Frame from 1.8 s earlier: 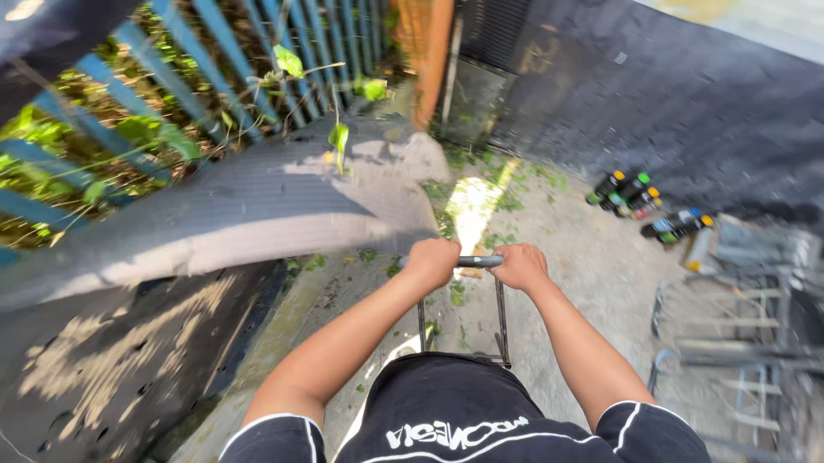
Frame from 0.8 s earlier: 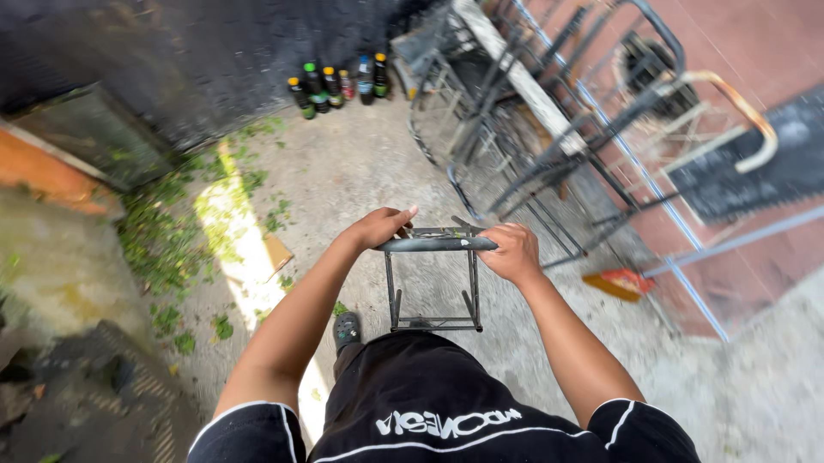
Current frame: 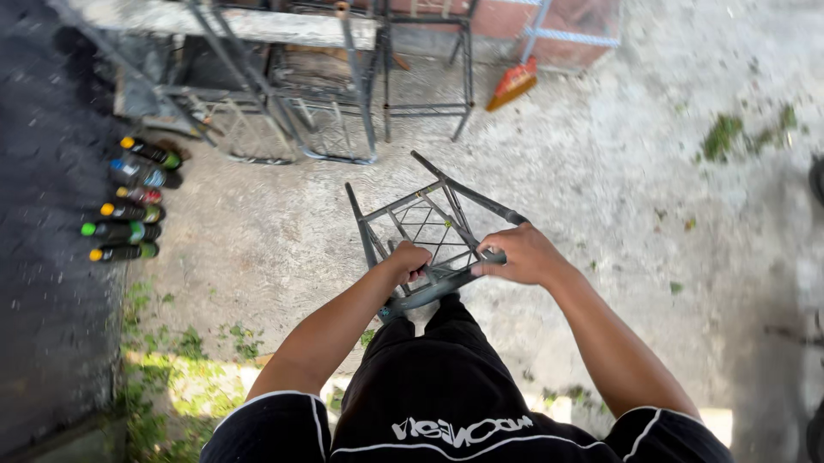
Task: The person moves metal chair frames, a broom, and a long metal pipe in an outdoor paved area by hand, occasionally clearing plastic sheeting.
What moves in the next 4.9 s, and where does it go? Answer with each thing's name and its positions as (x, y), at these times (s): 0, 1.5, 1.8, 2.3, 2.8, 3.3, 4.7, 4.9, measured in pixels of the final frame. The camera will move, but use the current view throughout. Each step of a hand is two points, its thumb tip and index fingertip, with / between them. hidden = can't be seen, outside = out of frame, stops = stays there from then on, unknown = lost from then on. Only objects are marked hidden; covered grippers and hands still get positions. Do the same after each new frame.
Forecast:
dark metal chair frame: (427, 231) (518, 189) (549, 169) (586, 152) (566, 189) (463, 186) outside outside
left hand: (428, 260)/(423, 262) (460, 258)/(448, 254) (456, 212)/(448, 194) (476, 179)/(474, 174) (460, 224)/(469, 218) (393, 225)/(398, 218) (356, 39)/(347, 34) (352, 43)/(343, 41)
right hand: (478, 270)/(483, 253) (486, 230)/(481, 235) (501, 236)/(498, 236) (514, 265)/(516, 264) (561, 218)/(600, 207) (496, 183)/(502, 189) (452, 24)/(455, 34) (441, 31)/(445, 37)

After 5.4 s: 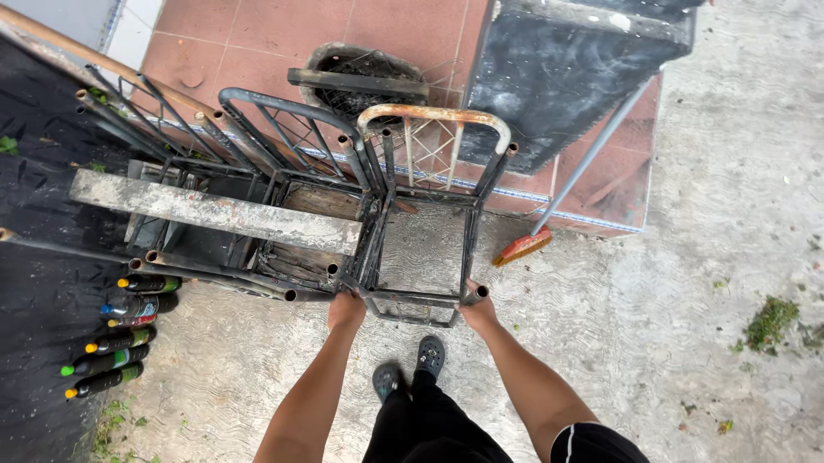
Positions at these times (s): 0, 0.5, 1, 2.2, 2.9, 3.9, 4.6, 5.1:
dark metal chair frame: (421, 251) (407, 267) stops
red broom with gray handle: (573, 177) (573, 177) (573, 177) (675, 140) outside outside outside outside
left hand: (357, 285)/(352, 297) (369, 277)/(372, 306) (384, 220)/(383, 244) (468, 218)/(459, 214) outside outside outside outside
right hand: (453, 301)/(464, 275) (499, 299)/(491, 296) (552, 262)/(542, 287) (553, 140)/(566, 149) (563, 459)/(590, 436) outside outside outside

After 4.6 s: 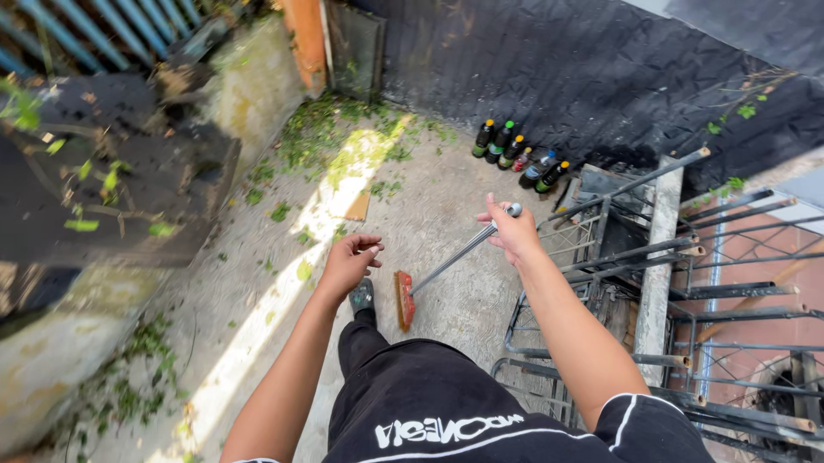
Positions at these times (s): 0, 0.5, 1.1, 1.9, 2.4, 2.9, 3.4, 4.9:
red broom with gray handle: (447, 262) (484, 157) (498, 72) (509, 44) (505, 14) outside (481, 2) (452, 22)
left hand: (375, 248)/(379, 241) (412, 123)/(417, 122) (479, 75)/(482, 66) (507, 50)/(507, 46) (496, 14)/(495, 9) (467, 4)/(466, 3) (473, 13)/(476, 12) (454, 32)/(450, 26)
right hand: (490, 195)/(488, 212) (497, 109)/(499, 131) (501, 21)/(504, 40) (515, 4)/(516, 15) outside outside outside outside/(468, 6)

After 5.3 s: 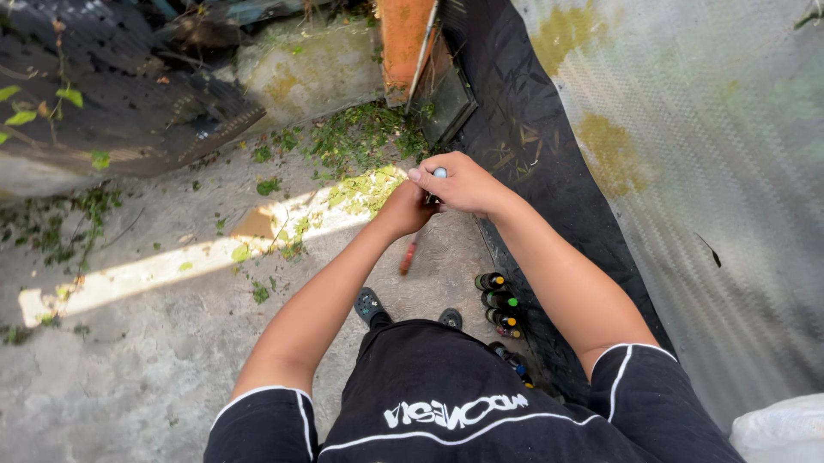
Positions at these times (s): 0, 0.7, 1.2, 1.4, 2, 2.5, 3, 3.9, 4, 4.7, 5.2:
red broom with gray handle: (420, 225) (376, 162) (429, 148) (450, 134) (461, 116) (479, 113) (465, 109) (445, 105) (449, 99) (452, 109) (449, 123)
left hand: (443, 207)/(439, 193) (399, 172)/(408, 159) (432, 139)/(434, 126) (446, 126)/(450, 115) (469, 117)/(469, 114) (478, 109)/(480, 107) (474, 108)/(473, 105) (472, 104)/(478, 91) (475, 100)/(483, 84) (470, 112)/(472, 107) (452, 120)/(453, 115)
right hand: (410, 173)/(420, 195) (377, 167)/(384, 171) (404, 125)/(396, 115) (427, 117)/(421, 111) (473, 100)/(469, 102) (486, 77)/(479, 79) (480, 86)/(477, 89) (483, 82)/(481, 85) (486, 77)/(483, 80) (481, 88)/(479, 90) (458, 92)/(452, 95)

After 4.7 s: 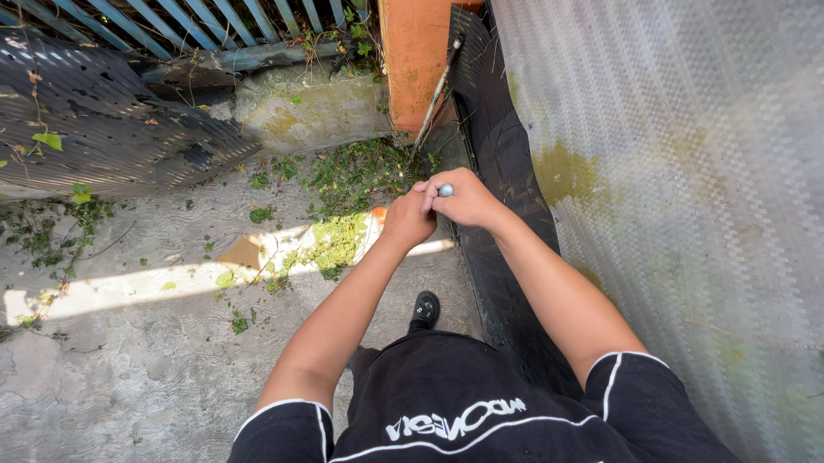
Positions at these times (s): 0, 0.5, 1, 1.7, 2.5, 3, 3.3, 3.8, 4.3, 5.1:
red broom with gray handle: (402, 213) (397, 236) (309, 265) (384, 197) (356, 151) (407, 138) (371, 136) (347, 128) (369, 147) (360, 98)
left hand: (427, 212)/(431, 203) (398, 229)/(402, 221) (327, 273)/(330, 260) (372, 174)/(374, 164) (375, 132)/(378, 120) (391, 113)/(393, 101) (373, 133)/(381, 121) (357, 109)/(364, 99) (350, 115)/(351, 104) (360, 10)/(353, 5)
right hand: (431, 202)/(427, 205) (392, 221)/(386, 224) (330, 276)/(326, 280) (354, 169)/(347, 169) (372, 113)/(368, 116) (369, 90)/(364, 91) (371, 116)/(367, 117) (351, 88)/(345, 91) (342, 102)/(327, 83) (351, 37)/(353, 30)

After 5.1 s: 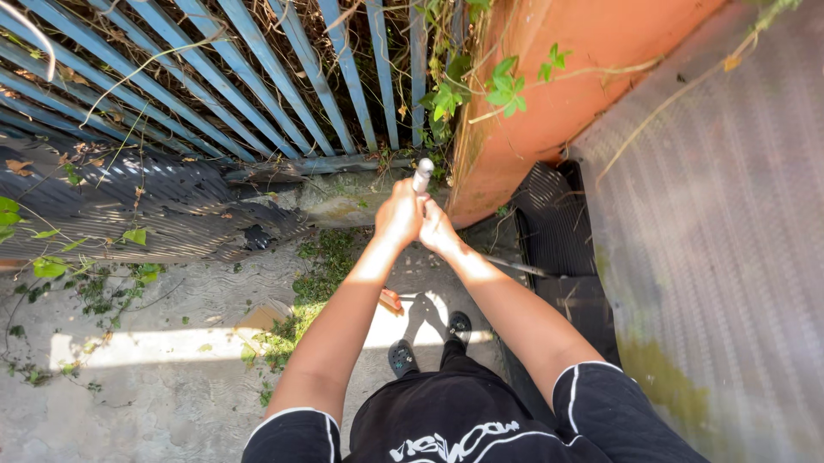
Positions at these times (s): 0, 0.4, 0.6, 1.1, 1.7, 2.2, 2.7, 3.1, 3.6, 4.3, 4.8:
red broom with gray handle: (404, 240) (441, 219) (445, 229) (445, 227) (445, 227) (445, 227) (445, 227) (445, 227) hidden hidden hidden
long silver metal pipe: (505, 264) (505, 264) (491, 229) (503, 234) (488, 241) (389, 334) outside outside outside outside outside
left hand: (423, 197)/(415, 188) (452, 200)/(448, 179) (458, 206)/(452, 192) (484, 248)/(482, 244) (458, 270)/(457, 264) (396, 343)/(386, 328) outside outside outside outside outside
right hand: (408, 211)/(410, 198) (463, 187)/(470, 183) (473, 208)/(488, 194) (519, 259)/(520, 251) (486, 254)/(486, 254) (394, 323)/(395, 318) outside outside outside outside outside

